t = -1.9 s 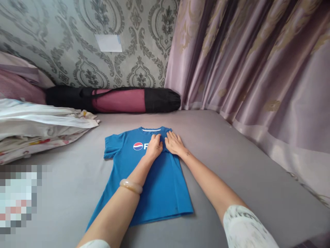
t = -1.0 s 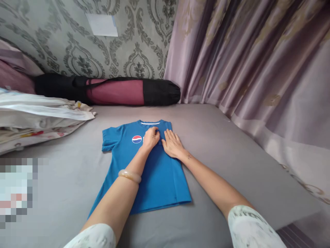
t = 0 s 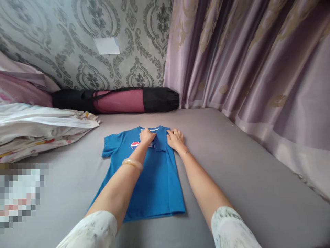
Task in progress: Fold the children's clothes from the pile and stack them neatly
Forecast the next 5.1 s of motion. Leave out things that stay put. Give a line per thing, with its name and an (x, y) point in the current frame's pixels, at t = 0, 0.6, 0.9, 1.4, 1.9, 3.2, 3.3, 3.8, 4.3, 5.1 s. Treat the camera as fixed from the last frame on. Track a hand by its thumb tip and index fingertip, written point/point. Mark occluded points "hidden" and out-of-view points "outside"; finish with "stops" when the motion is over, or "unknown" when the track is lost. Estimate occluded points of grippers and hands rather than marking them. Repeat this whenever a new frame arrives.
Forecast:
left hand: (156, 134)/(152, 134) (162, 137)/(164, 133) (164, 139)/(167, 138) (160, 136)/(162, 136) (159, 140)/(158, 140) unknown

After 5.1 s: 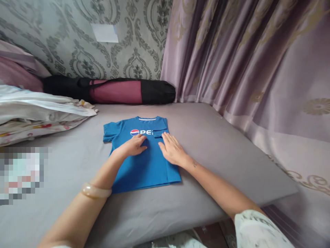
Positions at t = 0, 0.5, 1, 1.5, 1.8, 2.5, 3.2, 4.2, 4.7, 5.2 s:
left hand: (146, 147)/(148, 140) (134, 159)/(138, 152) (120, 159)/(123, 155) (110, 162)/(108, 162) (108, 163)/(107, 167) (111, 161)/(108, 166) (125, 160)/(125, 161) (123, 158)/(122, 164) (123, 166)/(120, 172) (119, 161)/(119, 166)
right hand: (159, 144)/(162, 135) (162, 125)/(163, 126) (159, 126)/(162, 121) (118, 125)/(115, 127) unknown

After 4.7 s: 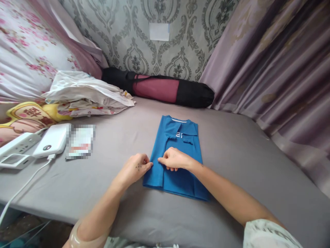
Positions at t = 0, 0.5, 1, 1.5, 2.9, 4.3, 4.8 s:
left hand: (153, 163)/(149, 168) (151, 157)/(149, 161) (158, 164)/(160, 162) (159, 166)/(163, 156) (164, 170)/(165, 156) (166, 123)/(169, 119) (165, 120)/(168, 120)
right hand: (159, 161)/(166, 168) (155, 171)/(163, 178) (152, 165)/(153, 173) (158, 125)/(162, 120) (165, 121)/(164, 118) (173, 130)/(169, 125) (173, 131)/(166, 130)

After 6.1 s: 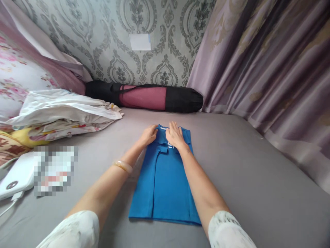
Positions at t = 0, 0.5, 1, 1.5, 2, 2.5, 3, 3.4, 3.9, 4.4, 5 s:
left hand: (157, 130)/(159, 126) (167, 137)/(163, 129) (169, 142)/(165, 134) (169, 144)/(163, 135) (160, 184)/(158, 163) (166, 221)/(164, 188) (165, 223)/(165, 201) (164, 213)/(161, 213) (138, 216)/(157, 204) (123, 216)/(148, 208) (136, 209)/(147, 206)
right hand: (167, 130)/(170, 124) (173, 133)/(179, 128) (175, 138)/(180, 132) (174, 143)/(178, 136) (176, 179)/(179, 162) (170, 210)/(170, 184) (170, 220)/(166, 192) (172, 223)/(164, 198) (203, 218)/(184, 191) (206, 217)/(188, 192) (202, 209)/(188, 200)

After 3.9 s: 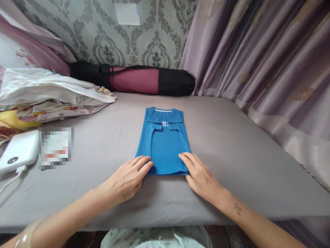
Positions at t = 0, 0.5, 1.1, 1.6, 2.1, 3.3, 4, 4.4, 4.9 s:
blue Pepsi children's T-shirt: (164, 140) (164, 141) (164, 139) (164, 135) (164, 134) (165, 133) (164, 133) (164, 132) (165, 128)
left hand: (139, 175)/(154, 166) (126, 175)/(147, 169) (137, 169)/(146, 167) (142, 143)/(137, 153) (148, 147)/(149, 148) (156, 164)/(162, 147) (150, 157)/(159, 151) (150, 155)/(155, 154) (151, 144)/(153, 144)
right hand: (193, 173)/(177, 155) (195, 173)/(181, 157) (192, 167)/(180, 162) (189, 148)/(184, 146) (189, 148)/(187, 147) (167, 165)/(159, 152) (178, 164)/(170, 152) (179, 163)/(173, 147) (182, 149)/(175, 142)

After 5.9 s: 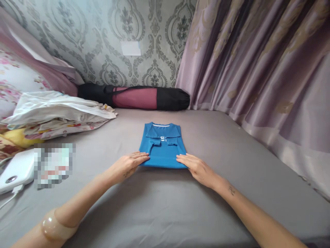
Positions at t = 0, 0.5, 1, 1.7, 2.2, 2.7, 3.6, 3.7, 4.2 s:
blue Pepsi children's T-shirt: (162, 146) (162, 142) (163, 138) (164, 134) stops
left hand: (139, 163)/(152, 160) (144, 148)/(145, 149) (147, 129)/(148, 133) (149, 124)/(148, 125) (148, 125)/(147, 127) (147, 125)/(145, 129) (144, 138)/(142, 135) (145, 134)/(143, 131) (161, 132)/(160, 126)
right hand: (190, 164)/(175, 161) (183, 150)/(178, 148) (181, 131)/(179, 134) (180, 125)/(180, 127) (179, 126)/(181, 128) (181, 126)/(182, 130) (182, 136)/(183, 136) (182, 133)/(182, 132) (163, 132)/(162, 126)

